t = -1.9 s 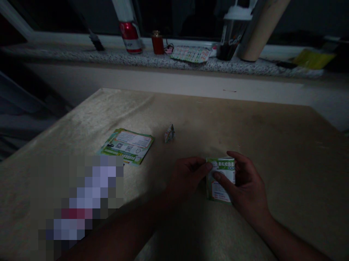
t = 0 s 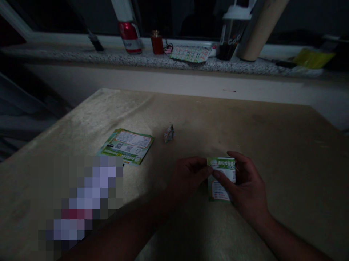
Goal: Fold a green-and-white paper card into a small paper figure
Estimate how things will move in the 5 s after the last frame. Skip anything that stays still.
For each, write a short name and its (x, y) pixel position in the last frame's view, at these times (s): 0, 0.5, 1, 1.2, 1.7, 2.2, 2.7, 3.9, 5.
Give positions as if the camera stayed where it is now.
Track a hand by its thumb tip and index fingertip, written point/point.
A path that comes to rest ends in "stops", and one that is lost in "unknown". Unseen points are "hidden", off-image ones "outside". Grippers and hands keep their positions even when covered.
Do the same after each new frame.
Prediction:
green-and-white paper card: (221, 179) (222, 179) (222, 179) (222, 179) (220, 180) (220, 180) (220, 180) (221, 180) (209, 177)
left hand: (215, 170)/(213, 168) (215, 169)/(214, 168) (215, 169)/(214, 169) (214, 169)/(214, 169) (212, 169)/(212, 169) (212, 169)/(212, 169) (212, 169)/(212, 170) (209, 171)/(206, 162) (196, 167)/(199, 166)
right hand: (216, 171)/(226, 154) (216, 171)/(227, 155) (215, 172)/(227, 155) (216, 171)/(227, 155) (219, 171)/(228, 152) (219, 171)/(227, 153) (218, 171)/(226, 153) (218, 170)/(226, 153) (215, 175)/(208, 171)

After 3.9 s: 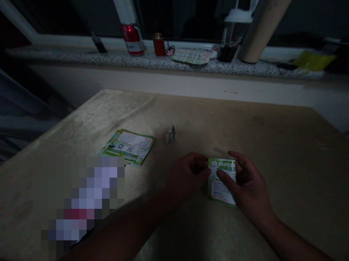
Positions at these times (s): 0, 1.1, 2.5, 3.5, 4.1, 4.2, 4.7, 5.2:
green-and-white paper card: (222, 181) (210, 178) stops
left hand: (210, 172)/(208, 164) (197, 168)/(201, 167) (189, 168)/(192, 162) (191, 169)/(193, 164) stops
right hand: (220, 171)/(227, 154) (216, 176)/(209, 172) (211, 179)/(205, 173) stops

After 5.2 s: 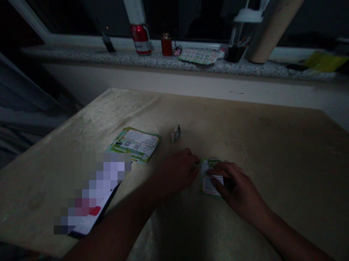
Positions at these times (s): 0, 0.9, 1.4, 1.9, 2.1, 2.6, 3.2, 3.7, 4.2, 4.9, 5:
left hand: (197, 168)/(199, 166) (197, 169)/(199, 168) (202, 175)/(205, 170) (202, 175)/(204, 170) (202, 176)/(204, 170) (202, 176)/(204, 171) (203, 176)/(203, 171) (206, 184)/(203, 171) (211, 191)/(213, 191) (210, 195)/(211, 192) (210, 195)/(212, 193)
right hand: (216, 179)/(211, 171) (215, 179)/(211, 171) (215, 179)/(211, 170) (230, 177)/(227, 177) (231, 177)/(228, 177) (222, 176)/(221, 175) (222, 176)/(221, 174) (222, 189)/(220, 168) (220, 194)/(206, 146) (219, 169)/(207, 148) (219, 162)/(209, 149)

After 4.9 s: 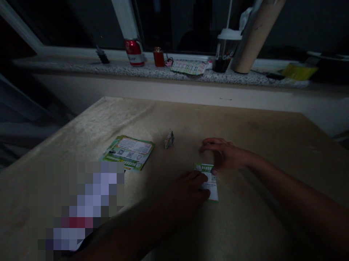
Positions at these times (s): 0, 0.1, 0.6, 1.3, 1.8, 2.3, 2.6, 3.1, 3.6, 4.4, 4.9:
green-and-white paper card: (207, 182) (207, 182) (208, 182) (211, 184) (211, 192) (215, 193) (193, 173) (208, 178) (212, 179) (211, 181) (208, 180)
left hand: (204, 200)/(205, 197) (205, 200)/(206, 198) (201, 192)/(208, 193) (205, 178)/(202, 175) (196, 168)/(194, 173) (209, 187)/(209, 189) (189, 164)/(188, 171) (199, 171)/(195, 171) (205, 181)/(204, 177) (204, 180)/(202, 178) (199, 170)/(197, 158)
right hand: (212, 173)/(201, 153) (212, 167)/(203, 154) (216, 176)/(214, 165) (218, 180)/(216, 181) (220, 191)/(217, 190) (218, 189)/(218, 194) (235, 178)/(236, 184) (221, 176)/(219, 173) (219, 181)/(219, 182) (224, 184)/(223, 182) (222, 182)/(218, 180)

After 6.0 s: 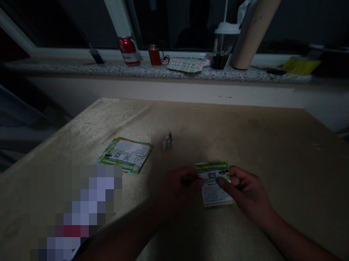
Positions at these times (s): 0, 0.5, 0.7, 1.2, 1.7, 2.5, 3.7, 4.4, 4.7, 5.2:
green-and-white paper card: (215, 185) (212, 184) (218, 179) (216, 178) (217, 178) (217, 184) (215, 187) stops
left hand: (204, 182)/(205, 180) (200, 177)/(199, 176) (201, 183)/(200, 172) (207, 191)/(208, 191) (203, 187)/(205, 186) (201, 185)/(203, 187) (200, 181)/(202, 180) (199, 181)/(200, 183) stops
right hand: (217, 180)/(218, 181) (221, 191)/(216, 181) (222, 188)/(221, 178) (222, 189)/(221, 191) (221, 188)/(219, 193) (220, 192)/(221, 177) (220, 185)/(222, 181) stops

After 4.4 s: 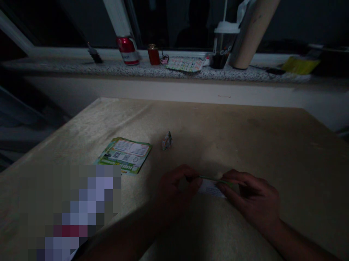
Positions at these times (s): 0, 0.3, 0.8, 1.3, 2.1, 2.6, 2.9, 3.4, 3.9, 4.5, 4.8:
green-and-white paper card: (214, 187) (214, 187) (214, 188) (214, 188) (214, 194) (216, 195) (217, 194) (219, 193) (222, 188) (221, 188) (222, 185)
left hand: (198, 181)/(199, 183) (199, 180)/(200, 182) (198, 181)/(199, 182) (198, 181)/(200, 183) (207, 189)/(209, 190) (209, 190)/(208, 193) (208, 190)/(209, 194) (208, 188)/(208, 190) (210, 192)/(208, 187) (211, 190)/(209, 194) (212, 188)/(210, 184)
right hand: (220, 183)/(222, 181) (220, 183)/(223, 182) (219, 183)/(222, 181) (220, 183)/(222, 181) (216, 191)/(214, 194) (218, 190)/(216, 194) (221, 187)/(219, 192) (222, 186)/(220, 190) (225, 180)/(223, 185) (225, 182)/(223, 186) (228, 178)/(224, 180)

